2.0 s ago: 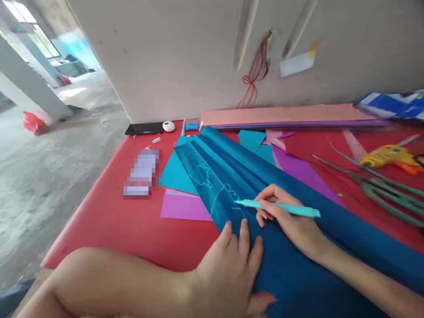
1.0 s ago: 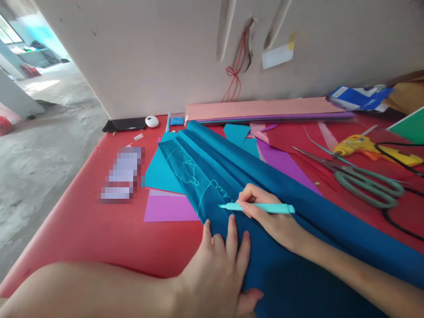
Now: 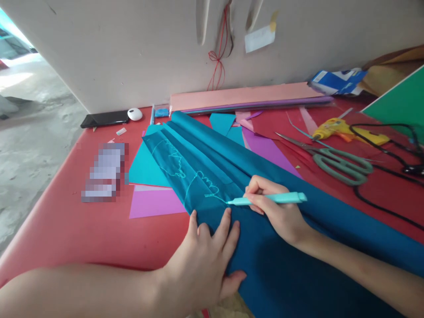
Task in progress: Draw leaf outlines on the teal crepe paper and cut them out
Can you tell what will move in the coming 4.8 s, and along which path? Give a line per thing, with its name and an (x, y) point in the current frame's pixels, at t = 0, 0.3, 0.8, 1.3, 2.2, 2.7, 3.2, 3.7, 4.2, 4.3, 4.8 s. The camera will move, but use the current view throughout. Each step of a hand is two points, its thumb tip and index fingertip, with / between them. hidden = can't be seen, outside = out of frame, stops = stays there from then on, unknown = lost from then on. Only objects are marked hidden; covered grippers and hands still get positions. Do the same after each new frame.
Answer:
mint green marker pen: (268, 200) (241, 193) (261, 196) (265, 198) (268, 200) (269, 201) (272, 202) (272, 203) (270, 203) (269, 203) (274, 206)
right hand: (247, 191)/(259, 202) (225, 186)/(234, 194) (241, 189)/(254, 200) (242, 193)/(256, 203) (246, 193)/(258, 205) (247, 195)/(260, 207) (249, 197)/(261, 208) (249, 197)/(259, 210) (247, 198)/(258, 209) (246, 198)/(257, 208) (250, 197)/(262, 210)

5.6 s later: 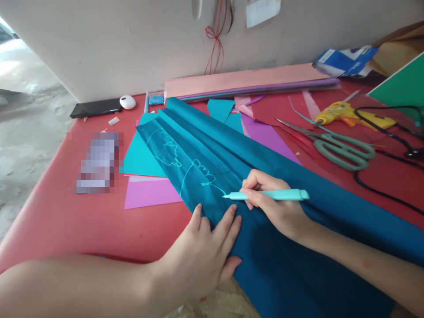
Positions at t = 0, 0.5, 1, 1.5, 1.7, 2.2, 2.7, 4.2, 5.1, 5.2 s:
mint green marker pen: (267, 195) (266, 195) (267, 196) (269, 204) (269, 204) (273, 208) (274, 212) (275, 205) (269, 185) (252, 177)
left hand: (242, 260)/(242, 217) (239, 257)/(240, 217) (224, 262)/(250, 228) (226, 263)/(246, 226) (226, 262)/(245, 226) (226, 263)/(246, 228) (226, 263)/(245, 228) (235, 256)/(232, 219) (207, 201)/(226, 170) (207, 201)/(228, 169)
right hand: (243, 189)/(254, 198) (242, 187)/(254, 198) (245, 187)/(257, 200) (244, 195)/(254, 207) (243, 195)/(253, 208) (244, 197)/(260, 211) (245, 201)/(258, 216) (248, 192)/(246, 191) (240, 179)/(233, 180) (230, 174)/(234, 178)

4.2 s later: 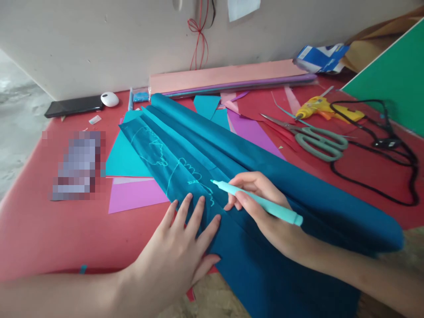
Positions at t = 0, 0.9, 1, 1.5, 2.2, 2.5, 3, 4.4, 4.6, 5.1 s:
mint green marker pen: (257, 201) (251, 182) (235, 175) (255, 202) (258, 214) (257, 217) (263, 222) (259, 226) stops
left hand: (223, 255)/(219, 217) (193, 201)/(213, 168) (193, 201)/(214, 167) (194, 196)/(212, 167) unknown
right hand: (232, 190)/(231, 189) (224, 177)/(218, 179) (214, 172)/(218, 176) (230, 190)/(240, 202) (231, 200)/(240, 213) (231, 203)/(241, 217) (235, 207)/(246, 222) (230, 212)/(240, 225) stops

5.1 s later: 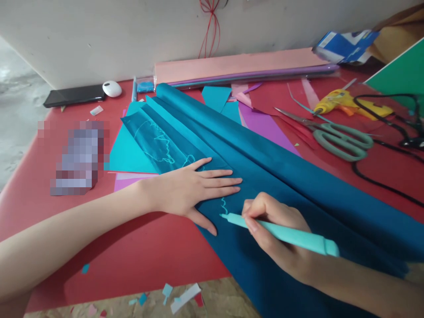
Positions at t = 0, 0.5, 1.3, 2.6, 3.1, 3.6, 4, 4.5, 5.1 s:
mint green marker pen: (280, 232) (285, 235) (288, 239) (295, 240) (296, 240) (296, 237) (297, 237) (299, 242) (309, 222)
right hand: (246, 215)/(258, 232) (248, 215)/(259, 232) (250, 218)/(263, 236) (252, 220)/(268, 237) (253, 220)/(267, 238) (255, 215)/(270, 234) (258, 216)/(270, 233) (255, 221)/(270, 240) (263, 206)/(282, 226)

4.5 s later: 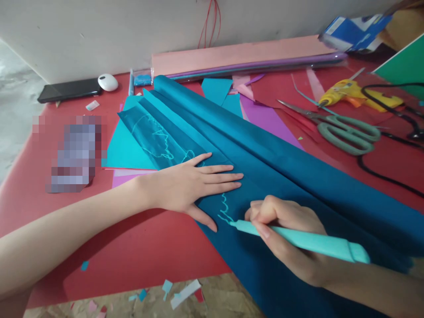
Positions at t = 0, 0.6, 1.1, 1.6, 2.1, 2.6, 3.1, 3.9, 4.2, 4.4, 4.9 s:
mint green marker pen: (300, 239) (312, 218) (298, 205) (298, 204) (296, 208) (277, 222) (274, 231) (272, 226) (267, 231) (274, 231) (277, 226)
left hand: (220, 224)/(243, 186) (219, 227)/(243, 185) (201, 218)/(221, 172) (232, 302)/(247, 276) (269, 281)/(264, 241) (272, 286)/(262, 246) (272, 286)/(253, 251) (265, 290)/(264, 244) (262, 284)/(263, 240) (256, 279)/(263, 239) (261, 287)/(266, 249)
right hand: (254, 218)/(270, 237) (263, 203)/(282, 223) (260, 194)/(277, 210) (260, 190)/(275, 207) (256, 193)/(266, 208) (244, 209)/(254, 222) (238, 219)/(249, 231) (235, 218)/(246, 228) (232, 222)/(243, 233) (236, 219)/(250, 231) (239, 213)/(252, 226)

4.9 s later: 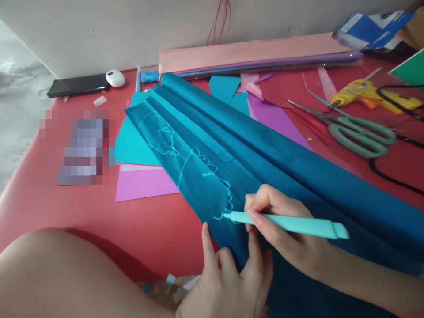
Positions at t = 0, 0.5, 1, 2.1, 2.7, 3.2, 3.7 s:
mint green marker pen: (286, 223) (290, 212) (228, 184) (245, 192) (273, 158) (245, 176) (243, 179)
left hand: (266, 284)/(272, 247) (270, 287)/(272, 249) (269, 288)/(270, 249) (269, 285)/(271, 249) (271, 293)/(267, 249) (229, 233)/(202, 175) (217, 227)/(178, 173)
right hand: (246, 209)/(259, 223) (252, 196)/(265, 213) (203, 187)/(216, 191) (221, 198)/(235, 202) (242, 149)/(233, 151) (236, 176)/(218, 173) (241, 175)/(220, 172)

